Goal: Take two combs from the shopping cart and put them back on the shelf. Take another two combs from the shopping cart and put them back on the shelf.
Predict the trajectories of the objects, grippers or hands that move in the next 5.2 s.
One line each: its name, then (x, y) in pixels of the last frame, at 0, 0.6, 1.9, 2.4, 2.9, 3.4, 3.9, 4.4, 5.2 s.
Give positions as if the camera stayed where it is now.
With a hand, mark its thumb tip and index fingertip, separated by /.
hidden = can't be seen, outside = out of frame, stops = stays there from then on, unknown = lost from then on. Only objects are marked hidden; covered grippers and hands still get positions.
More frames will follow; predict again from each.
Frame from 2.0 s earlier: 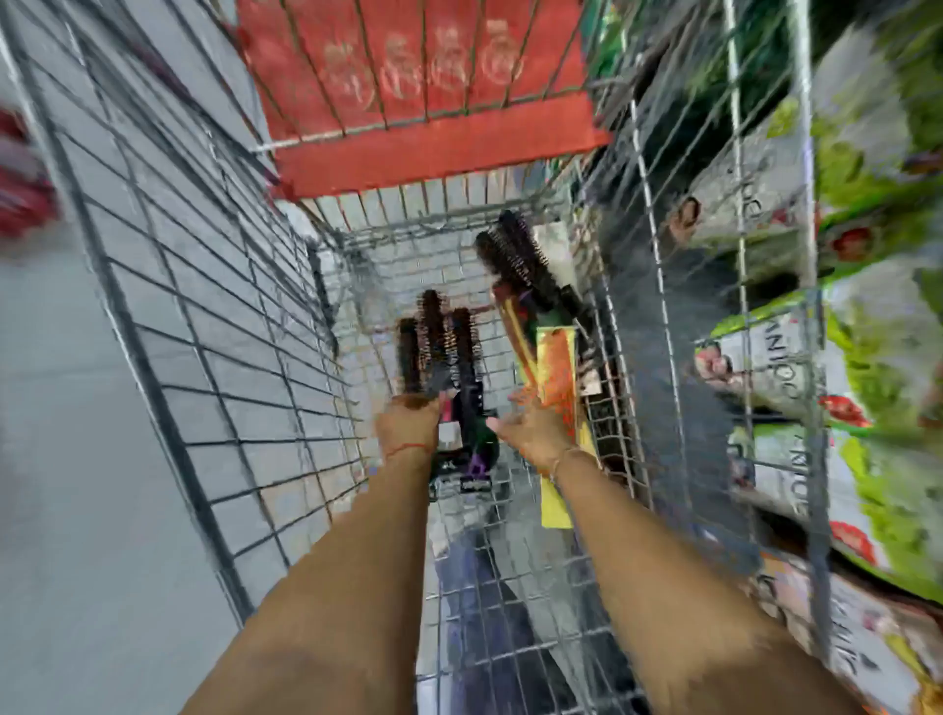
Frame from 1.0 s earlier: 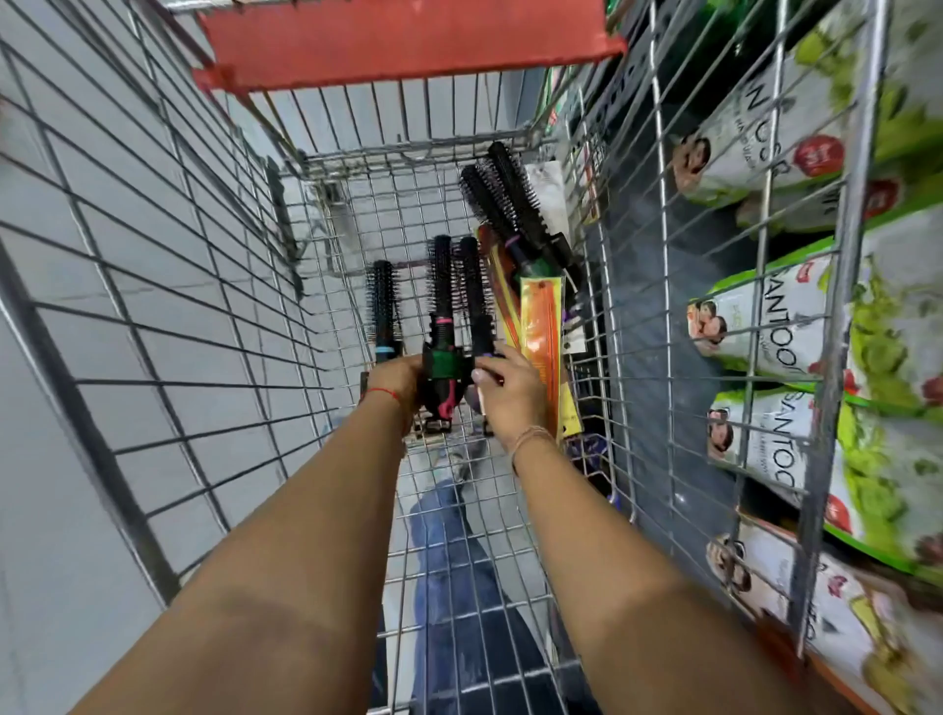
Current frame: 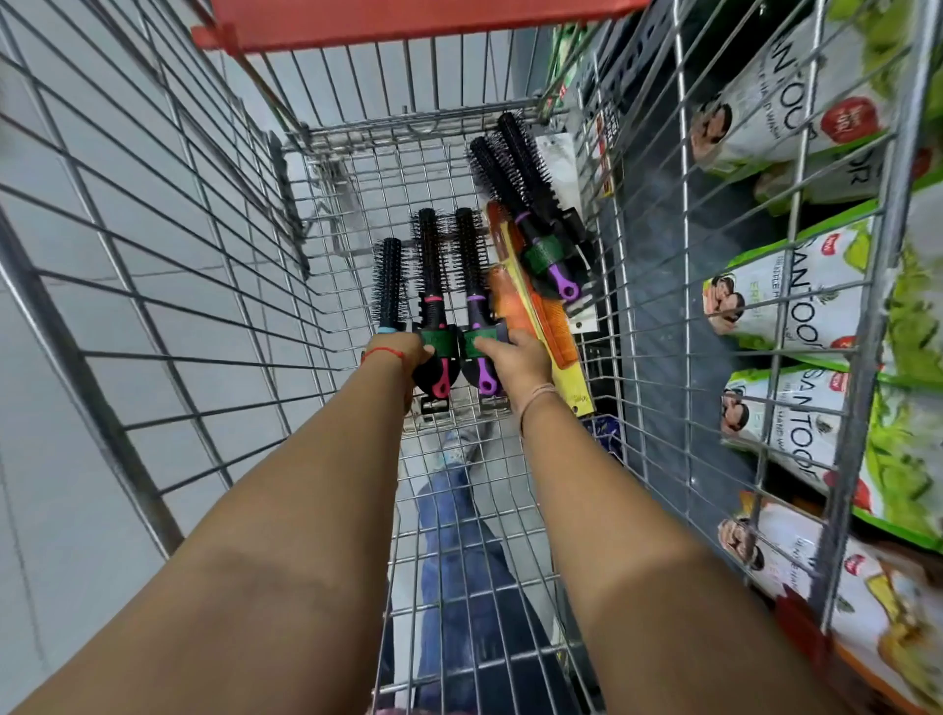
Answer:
round brush with pink handle: (432, 307) (507, 181) hidden hidden hidden hidden hidden hidden hidden
round brush with purple handle: (476, 304) (553, 256) outside hidden hidden hidden hidden hidden outside
round brush with light blue handle: (389, 302) (389, 302) (389, 302) (389, 302) (389, 302) (391, 308) (415, 302) (421, 302) outside
round brush with purple handle: (523, 218) (523, 218) (523, 218) (523, 218) (523, 218) (514, 204) (503, 261) (473, 298) outside
left hand: (428, 343)/(426, 343) (462, 278)/(497, 269) unknown
right hand: (478, 345)/(480, 345) (525, 358)/(568, 315) unknown

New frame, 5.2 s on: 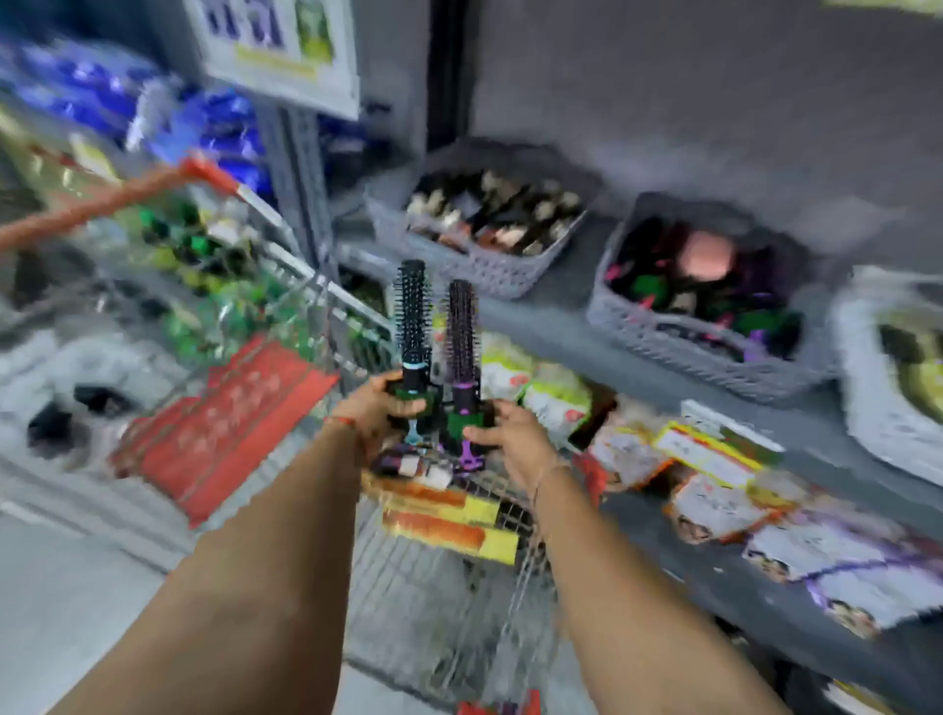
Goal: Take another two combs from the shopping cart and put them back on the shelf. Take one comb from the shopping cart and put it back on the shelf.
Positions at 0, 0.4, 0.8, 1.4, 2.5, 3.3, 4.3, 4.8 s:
round brush with light blue handle: (414, 361) (678, 235) (742, 221) (684, 280) hidden hidden (683, 287) (683, 287)
round brush with purple handle: (464, 376) (751, 276) (868, 241) (730, 298) hidden hidden (724, 311) (724, 311)
round brush with purple handle: (405, 466) (405, 466) (405, 466) (405, 466) (405, 466) (372, 464) (402, 414) (710, 226)
left hand: (416, 416)/(427, 387) (653, 293)/(668, 280) (726, 239)/(737, 246) (631, 287)/(636, 287) (358, 473)/(365, 471) (359, 548)/(365, 549) (400, 464)/(417, 453) (672, 262)/(678, 260)
right hand: (466, 444)/(462, 421) (714, 345)/(715, 320) (833, 282)/(834, 276) (731, 316)/(748, 314) (419, 453)/(417, 449) (403, 474)/(399, 464) (423, 476)/(430, 451) (698, 292)/(706, 277)

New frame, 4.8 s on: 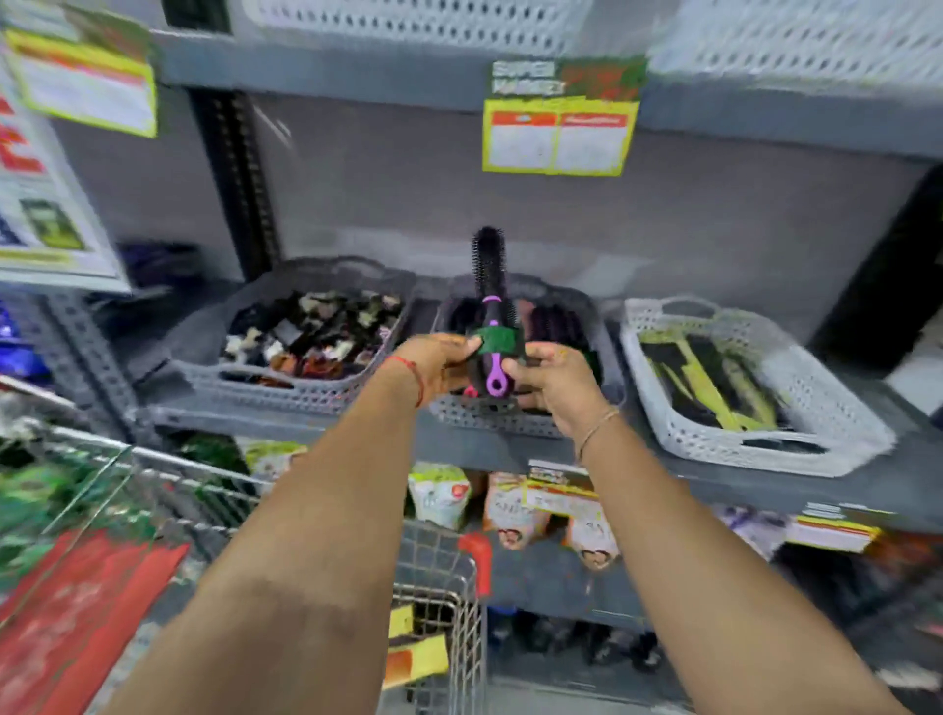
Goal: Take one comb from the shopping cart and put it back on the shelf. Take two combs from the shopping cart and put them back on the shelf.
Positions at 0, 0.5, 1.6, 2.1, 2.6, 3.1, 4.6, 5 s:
round brush with purple handle: (494, 314) (530, 336) hidden hidden hidden hidden (529, 337) (529, 337)
orange comb in yellow pack: (413, 662) (413, 662) (413, 662) outside outside (292, 674) (663, 393) (679, 390)
orange comb in yellow pack: (276, 627) (276, 627) (276, 627) (292, 632) (317, 662) (319, 593) (745, 385) (733, 386)
left hand: (477, 347)/(477, 349) (511, 345)/(493, 342) (292, 686)/(301, 704) outside outside (285, 655)/(285, 643) (683, 389)/(666, 368) (691, 379)/(684, 358)
right hand: (502, 370)/(502, 359) (543, 370)/(545, 356) (323, 659)/(326, 628) (357, 652)/(343, 634) (354, 702)/(352, 658) (345, 640)/(343, 621) (787, 403)/(767, 379) (767, 387)/(765, 382)

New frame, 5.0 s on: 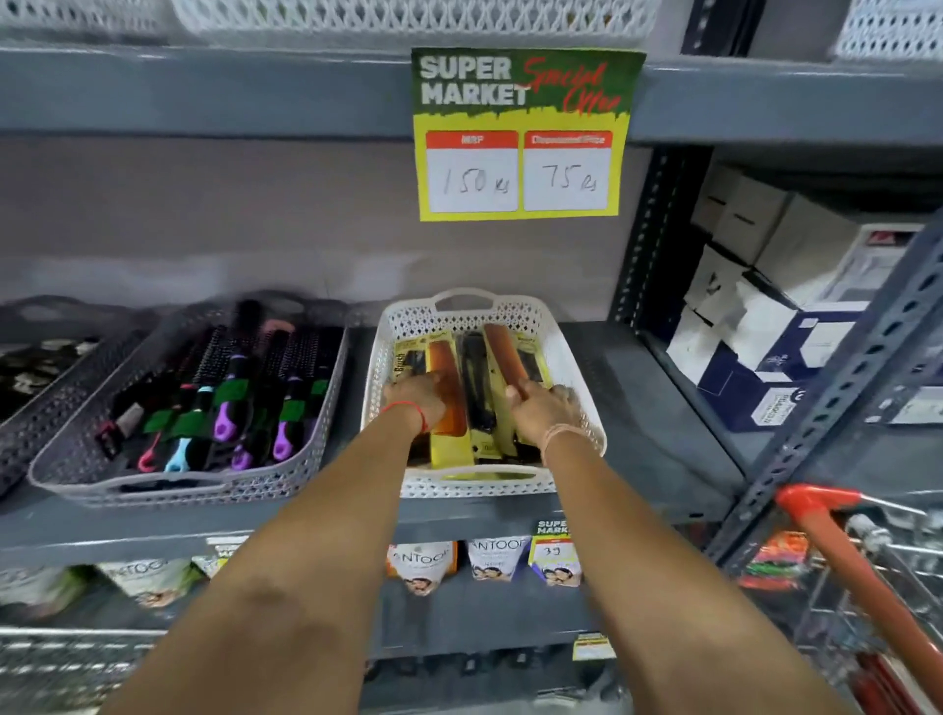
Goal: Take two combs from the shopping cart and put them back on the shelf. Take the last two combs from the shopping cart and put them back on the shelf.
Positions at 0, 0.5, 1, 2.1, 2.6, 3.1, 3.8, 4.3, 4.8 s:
orange comb in yellow pack: outside outside outside outside outside outside (413, 335) (425, 394) (431, 393)
orange comb in yellow pack: (121, 709) (121, 709) (121, 709) outside outside (113, 532) (528, 339) (527, 379) (531, 380)
left hand: (434, 393)/(439, 366) outside outside outside outside outside (393, 329)/(379, 338) (422, 402)/(418, 389) (404, 407)/(433, 382)
right hand: (509, 391)/(522, 382) outside outside outside outside outside (536, 357)/(539, 345) (560, 406)/(544, 395) (551, 406)/(538, 397)

